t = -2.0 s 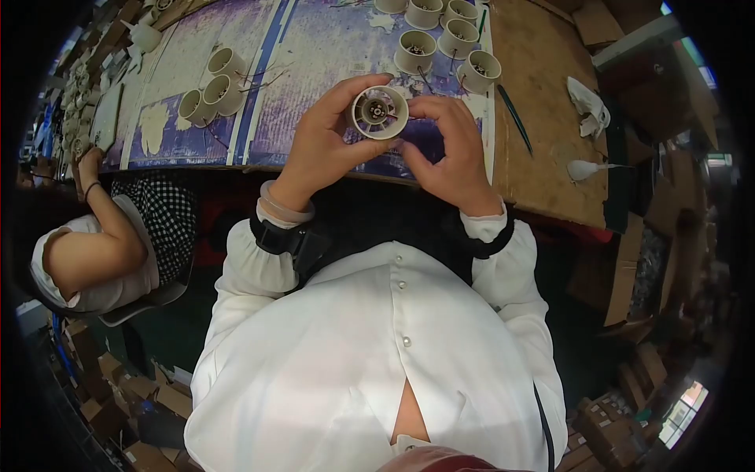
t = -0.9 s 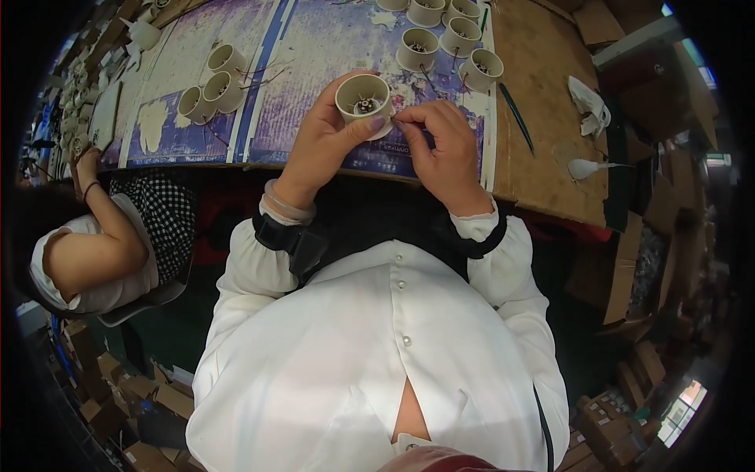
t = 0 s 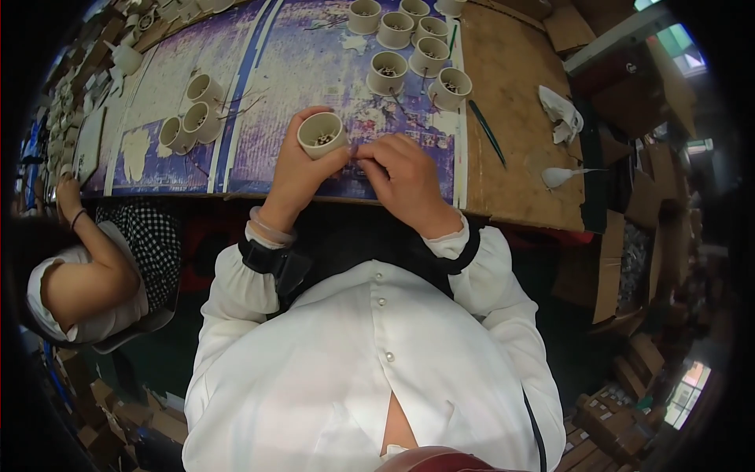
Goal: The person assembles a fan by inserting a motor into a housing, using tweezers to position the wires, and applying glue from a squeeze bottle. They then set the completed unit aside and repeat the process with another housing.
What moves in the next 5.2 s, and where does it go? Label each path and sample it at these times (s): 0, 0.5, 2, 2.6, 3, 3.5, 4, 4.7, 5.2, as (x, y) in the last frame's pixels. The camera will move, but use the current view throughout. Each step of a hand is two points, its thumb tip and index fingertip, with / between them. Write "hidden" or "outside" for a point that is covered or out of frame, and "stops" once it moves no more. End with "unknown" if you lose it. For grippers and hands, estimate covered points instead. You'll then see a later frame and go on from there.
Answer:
cream cylindrical fan housing with motor and wires: (322, 136) (330, 138) (319, 138) (330, 146) (332, 148) (332, 144) stops
dark green tweezers: (487, 130) (487, 130) (452, 86) (404, 106) (369, 135) (362, 126) (363, 119) (369, 120) (361, 115)
left hand: (348, 150)/(331, 112) (358, 152)/(337, 109) (338, 149)/(320, 116) (342, 156)/(323, 126) (345, 163)/(327, 129) (348, 162)/(328, 127) stops
right hand: (365, 161)/(364, 155) (371, 162)/(372, 156) (457, 77)/(448, 70) (371, 122)/(373, 110) (349, 146)/(354, 136) (346, 143)/(348, 130) (344, 138)/(348, 127) (350, 134)/(353, 125) (342, 134)/(343, 124)

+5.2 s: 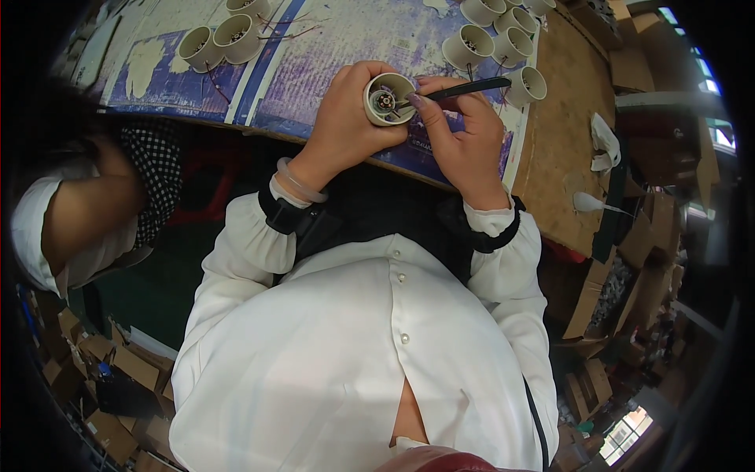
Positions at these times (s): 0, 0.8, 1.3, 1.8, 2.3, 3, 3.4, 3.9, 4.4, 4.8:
cream cylindrical fan housing with motor and wires: (391, 101) (389, 102) (392, 105) (389, 104) (388, 103) (386, 102) (385, 103) (386, 102) (381, 88) (367, 70)
dark green tweezers: (457, 91) (453, 100) (462, 107) (448, 103) (450, 103) (445, 105) (447, 106) (506, 97) (562, 93) (495, 49)

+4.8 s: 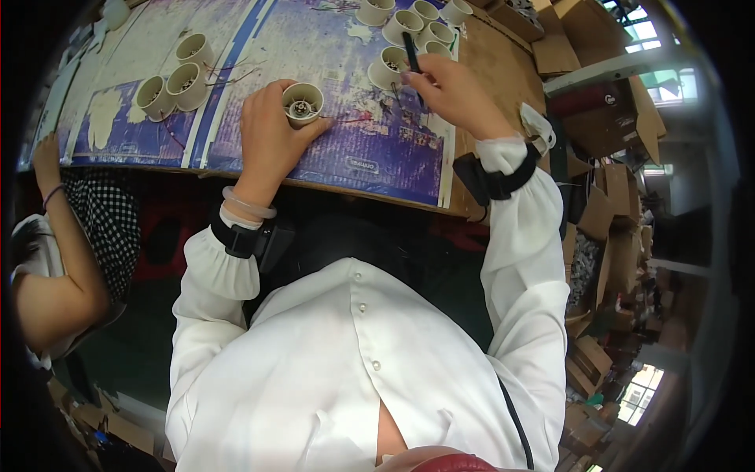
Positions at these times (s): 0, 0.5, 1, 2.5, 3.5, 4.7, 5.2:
cream cylindrical fan housing with motor and wires: (390, 67) (395, 103) (337, 104) (327, 107) (320, 94) (348, 140) (352, 141)
dark green tweezers: (414, 65) (431, 93) (402, 117) hidden (426, 137) (407, 139) (437, 131)
left hand: (325, 120)/(295, 82) (376, 142)/(346, 63) (354, 133)/(336, 63) (344, 136)/(330, 71) (344, 115)/(323, 72) (353, 159)/(349, 113) (361, 161)/(354, 116)
right hand: (407, 74)/(415, 76) (425, 113)/(416, 105) (417, 135)/(421, 121) (369, 148)/(377, 139) (406, 124)/(419, 108) (430, 153)/(421, 138) (423, 144)/(422, 133)

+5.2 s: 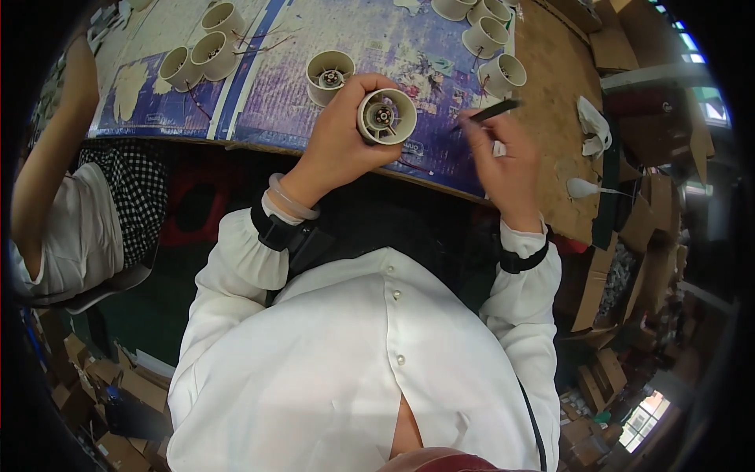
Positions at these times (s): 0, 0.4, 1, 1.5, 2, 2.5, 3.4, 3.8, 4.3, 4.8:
cream cylindrical fan housing with motor and wires: (387, 117) (389, 113) (380, 97) (376, 100) (376, 100) (373, 103) (367, 109) (367, 110) (366, 109) (357, 140)
dark green tweezers: (485, 114) (463, 110) (452, 92) (440, 95) (445, 91) (452, 103) (445, 107) (439, 107) (436, 110) (542, 117)
left hand: (398, 139)/(392, 90) (400, 140)/(392, 91) (393, 135)/(382, 85) stops
right hand: (469, 127)/(469, 115) (435, 118)/(439, 104) (422, 102)/(423, 91) (411, 102)/(414, 93) (412, 103)/(418, 89) (417, 108)/(423, 97) (411, 111)/(417, 100) (405, 113)/(411, 102) (403, 114)/(409, 103) (512, 109)/(519, 93)

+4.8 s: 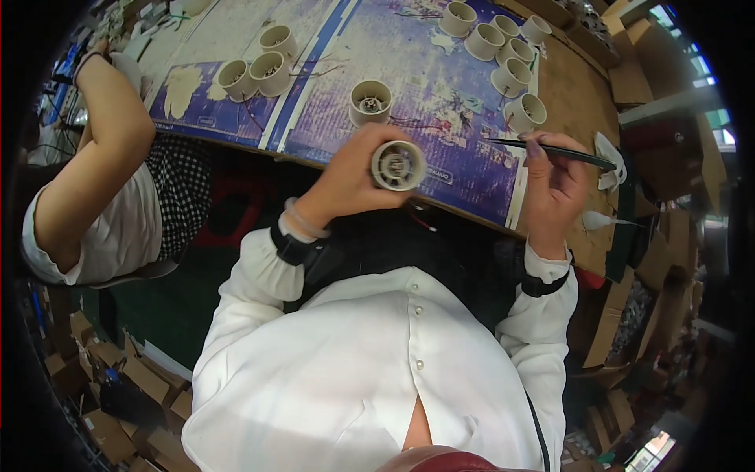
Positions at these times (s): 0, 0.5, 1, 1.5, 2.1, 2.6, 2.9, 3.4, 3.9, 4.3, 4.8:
cream cylindrical fan housing with motor and wires: (398, 166) (361, 125) (367, 128) stops
cream cylindrical fan housing with motor and wires: (526, 113) (517, 106) (471, 144) (468, 148) (465, 138) (463, 136) (461, 135) (459, 133) (461, 155) stops
dark green tweezers: (554, 151) (533, 98) (485, 122) (512, 121) hidden hidden hidden hidden hidden (520, 159) (520, 159)
left hand: (404, 189)/(407, 142) (376, 156)/(356, 115) (360, 126)/(329, 87) (414, 164)/(413, 142) (433, 141)/(431, 127) (433, 144)/(434, 135) (433, 140)/(435, 132) (423, 132)/(424, 122) (436, 162)/(434, 152) (441, 161)/(437, 156) (440, 162)/(430, 163)
right hand: (528, 144)/(535, 130) (536, 103)/(531, 102) (485, 130)/(474, 125) (512, 144)/(515, 138) (470, 147)/(484, 111) (462, 152)/(473, 115) (465, 150)/(476, 114) (457, 144)/(465, 109) (460, 171)/(467, 130) stops

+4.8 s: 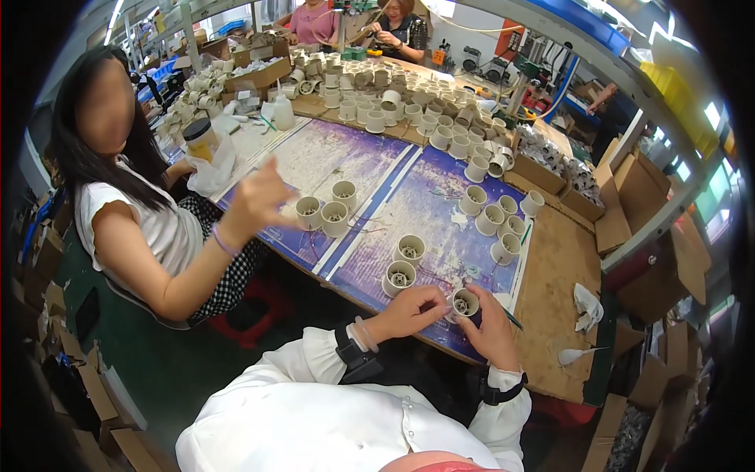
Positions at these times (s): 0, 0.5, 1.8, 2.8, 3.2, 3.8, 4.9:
left hand: (444, 311)/(438, 312) (451, 311)/(444, 310) (456, 305)/(453, 299) (461, 304)/(455, 304) (462, 304)/(460, 300) (461, 303)/(460, 301) (448, 309)/(443, 308)
right hand: (460, 319)/(471, 288) (463, 320)/(473, 287) (467, 309)/(474, 281) (469, 336)/(475, 300) (397, 449)/(375, 437) (430, 449)/(422, 444) (439, 430)/(445, 425)

